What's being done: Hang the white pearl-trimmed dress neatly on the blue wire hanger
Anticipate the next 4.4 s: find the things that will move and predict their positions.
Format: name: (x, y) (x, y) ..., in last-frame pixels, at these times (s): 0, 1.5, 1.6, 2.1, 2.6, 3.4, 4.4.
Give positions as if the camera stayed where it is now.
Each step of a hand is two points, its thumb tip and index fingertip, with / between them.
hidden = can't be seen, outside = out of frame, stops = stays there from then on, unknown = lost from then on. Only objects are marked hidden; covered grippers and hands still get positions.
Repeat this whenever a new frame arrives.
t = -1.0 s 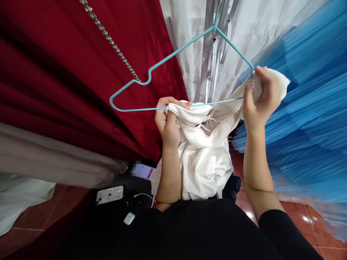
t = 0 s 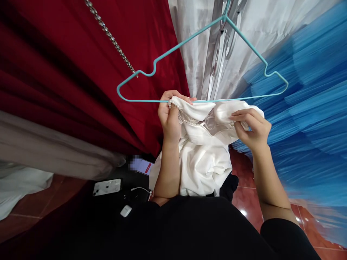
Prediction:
blue wire hanger: (203, 101) (214, 103) (215, 104) (216, 101) (211, 105) (210, 104) (213, 102)
left hand: (176, 97)/(181, 99) (155, 68)/(151, 44) (159, 70)/(145, 36) (188, 96)/(194, 97) (181, 96)/(180, 104) (182, 96)/(183, 104) (155, 82)/(160, 70)
right hand: (239, 119)/(232, 119) (231, 111)/(223, 109) (230, 111)/(223, 109) (228, 114)/(222, 108) (299, 104)/(322, 104) (271, 84)/(272, 79) (216, 111)/(209, 102)

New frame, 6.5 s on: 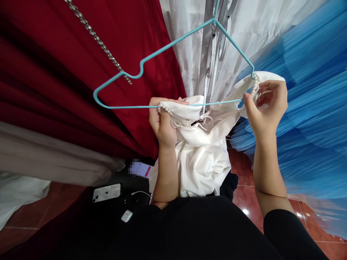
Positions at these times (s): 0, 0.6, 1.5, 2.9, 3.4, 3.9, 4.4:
blue wire hanger: (190, 105) (185, 105) (212, 102) (218, 104) (215, 102) (205, 106) (204, 106)
left hand: (162, 102)/(170, 104) (157, 102)/(166, 104) (171, 110)/(175, 105) (141, 55)/(124, 9) (178, 100)/(187, 99) (168, 97)/(171, 109) (165, 97)/(169, 108)
right hand: (246, 95)/(255, 90) (270, 86)/(270, 86) (218, 107)/(219, 106) (223, 108)/(223, 108) (220, 112)/(225, 117) (274, 112)/(276, 124) (311, 87)/(312, 98)

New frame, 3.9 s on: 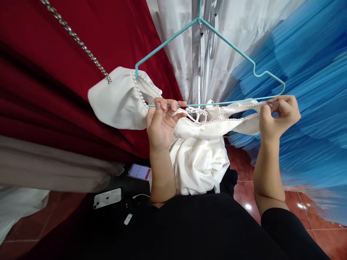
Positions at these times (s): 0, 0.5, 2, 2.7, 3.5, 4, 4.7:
blue wire hanger: (198, 105) (197, 105) (198, 104) (198, 104) (183, 104) (183, 105) (206, 102)
left hand: (160, 99)/(165, 110) (158, 99)/(163, 110) (153, 100)/(133, 90) (118, 103)/(116, 101) (160, 104)/(165, 106) (159, 104)/(166, 107) (166, 111)/(162, 111)
right hand: (267, 107)/(269, 118) (300, 80)/(301, 92) (204, 109)/(196, 104) (208, 109)/(197, 104) (247, 80)/(246, 69) (260, 96)/(255, 94) (225, 102)/(222, 97)

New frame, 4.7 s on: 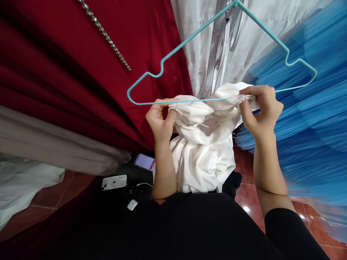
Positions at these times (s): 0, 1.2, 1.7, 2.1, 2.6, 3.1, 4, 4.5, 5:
blue wire hanger: (220, 99) (222, 98) (217, 99) (212, 99) (211, 99) (210, 100) (215, 97) (211, 97) (200, 97)
left hand: (177, 105)/(172, 104) (181, 96)/(195, 105) (180, 92)/(184, 102) (178, 91)/(181, 103) (179, 93)/(182, 104) (180, 94)/(188, 101) (123, 76)/(131, 61) (182, 104)/(184, 95) (171, 97)/(178, 95)
right hand: (242, 100)/(239, 95) (239, 103)/(235, 99) (277, 106)/(280, 107) (326, 89)/outside (288, 48)/(299, 41) (216, 113)/(210, 102) (224, 105)/(214, 98) (220, 107)/(211, 97) (260, 76)/(273, 51)

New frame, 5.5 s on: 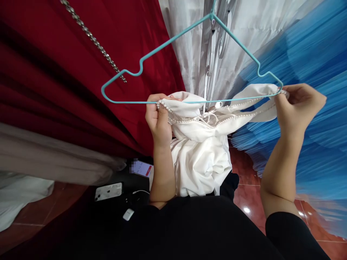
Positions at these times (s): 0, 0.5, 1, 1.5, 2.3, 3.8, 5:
white pearl-trimmed dress: (200, 147) (199, 149) (187, 150) (194, 149) (203, 149) (197, 149) (196, 149)
blue wire hanger: (192, 102) (205, 102) (214, 101) (221, 100) (212, 103) (204, 101) (201, 102)
left hand: (163, 101)/(168, 101) (173, 106)/(178, 104) (118, 107)/(115, 97) (145, 60)/(145, 38) (172, 98)/(177, 107) (162, 101)/(179, 108) (164, 105)/(164, 100)
right hand: (276, 93)/(274, 91) (227, 99)/(222, 90) (232, 100)/(229, 97) (232, 103)/(228, 101) (244, 107)/(249, 111) (212, 106)/(205, 103) (214, 110)/(204, 105)

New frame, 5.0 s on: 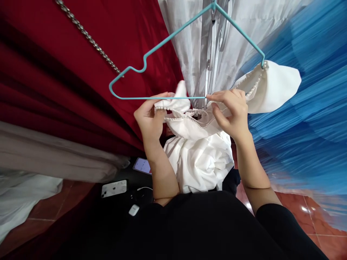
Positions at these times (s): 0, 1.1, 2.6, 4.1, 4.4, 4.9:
blue wire hanger: (202, 97) (192, 98) (220, 98) (205, 101) stops
left hand: (164, 102)/(165, 97) (164, 96)/(168, 99) (127, 61)/(111, 42) (166, 95)/(166, 105) (165, 94)/(167, 105) (169, 105)/(179, 109)

